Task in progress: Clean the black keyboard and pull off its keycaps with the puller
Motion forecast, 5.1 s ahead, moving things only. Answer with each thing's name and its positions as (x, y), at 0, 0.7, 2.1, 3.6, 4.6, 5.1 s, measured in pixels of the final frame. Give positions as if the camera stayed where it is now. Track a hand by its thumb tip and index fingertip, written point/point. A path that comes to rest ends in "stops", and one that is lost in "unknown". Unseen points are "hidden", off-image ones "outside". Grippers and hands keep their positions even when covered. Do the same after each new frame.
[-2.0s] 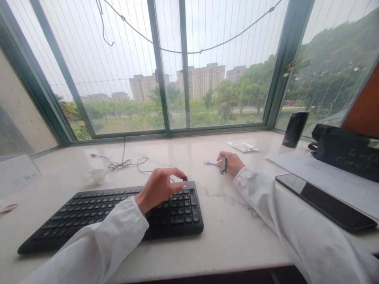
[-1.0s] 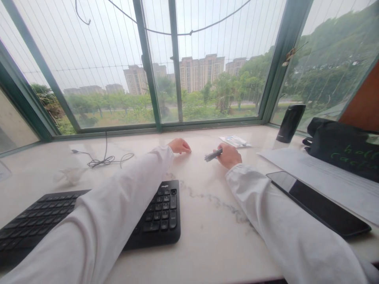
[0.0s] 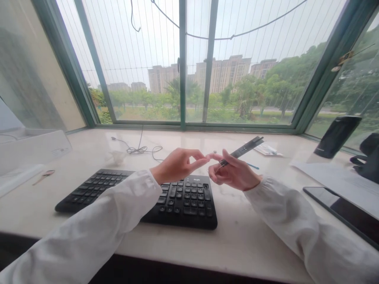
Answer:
dark gray keycap puller: (240, 151) (237, 160) (232, 148) (248, 147) (315, 247) (289, 245)
left hand: (207, 162)/(206, 165) (212, 172)/(210, 172) (199, 177)/(196, 180) (209, 198)/(207, 191) (134, 213)/(134, 216) (133, 210)/(134, 212)
right hand: (220, 148)/(209, 162) (217, 157)/(210, 165) (214, 156)/(218, 162) (229, 153)/(233, 158) (290, 225)/(285, 215) (279, 224)/(275, 215)

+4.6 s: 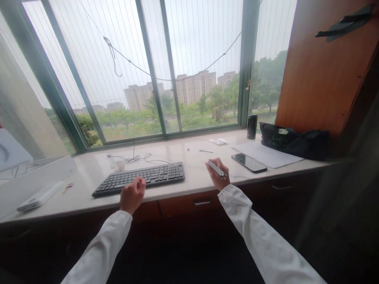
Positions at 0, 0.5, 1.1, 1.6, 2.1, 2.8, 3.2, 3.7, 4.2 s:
right hand: (207, 163)/(209, 163) (205, 166)/(206, 164) (205, 165)/(207, 164) (206, 165)/(208, 165) (206, 165)/(207, 164) (206, 165)/(208, 164) (205, 165)/(208, 164) (203, 165)/(205, 164) (200, 165)/(202, 165)

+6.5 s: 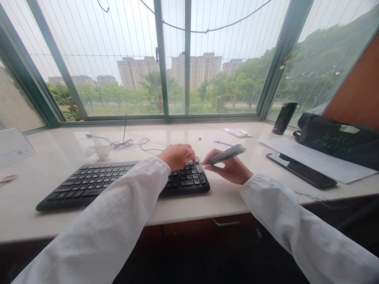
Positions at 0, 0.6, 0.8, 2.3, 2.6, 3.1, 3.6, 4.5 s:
dark gray keycap puller: (225, 155) (226, 158) (230, 161) (227, 156) (230, 158) (231, 148) (208, 137) (210, 139)
left hand: (194, 156)/(194, 162) (195, 158)/(194, 162) (197, 160)/(195, 163) (196, 165)/(200, 165) (197, 167)/(201, 165) (194, 154)/(198, 158) (191, 153)/(189, 156) (198, 155)/(193, 161)
right hand: (205, 168)/(205, 164) (205, 170)/(205, 165) (206, 173)/(206, 169) (205, 170)/(206, 163) (206, 168)/(207, 164) (207, 161)/(209, 158) (197, 151)/(200, 154) (199, 155)/(201, 156)

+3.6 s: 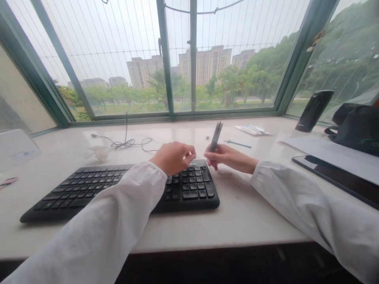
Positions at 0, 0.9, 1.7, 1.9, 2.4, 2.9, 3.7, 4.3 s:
dark gray keycap puller: (216, 138) (218, 141) (216, 142) (216, 142) (213, 144) (215, 142) (220, 145) (218, 146)
left hand: (195, 157)/(193, 160) (204, 159)/(198, 166) (204, 163)/(202, 165) (207, 165)/(203, 167) (205, 167)/(201, 169) (208, 165)/(204, 166) (211, 168)/(206, 171) (209, 166)/(204, 169)
right hand: (202, 156)/(206, 158) (204, 161)/(207, 160) (208, 168)/(206, 165) (211, 168)/(207, 166) (211, 168)/(207, 168) (210, 167)/(204, 165) (218, 170)/(208, 170) (211, 174)/(207, 170)

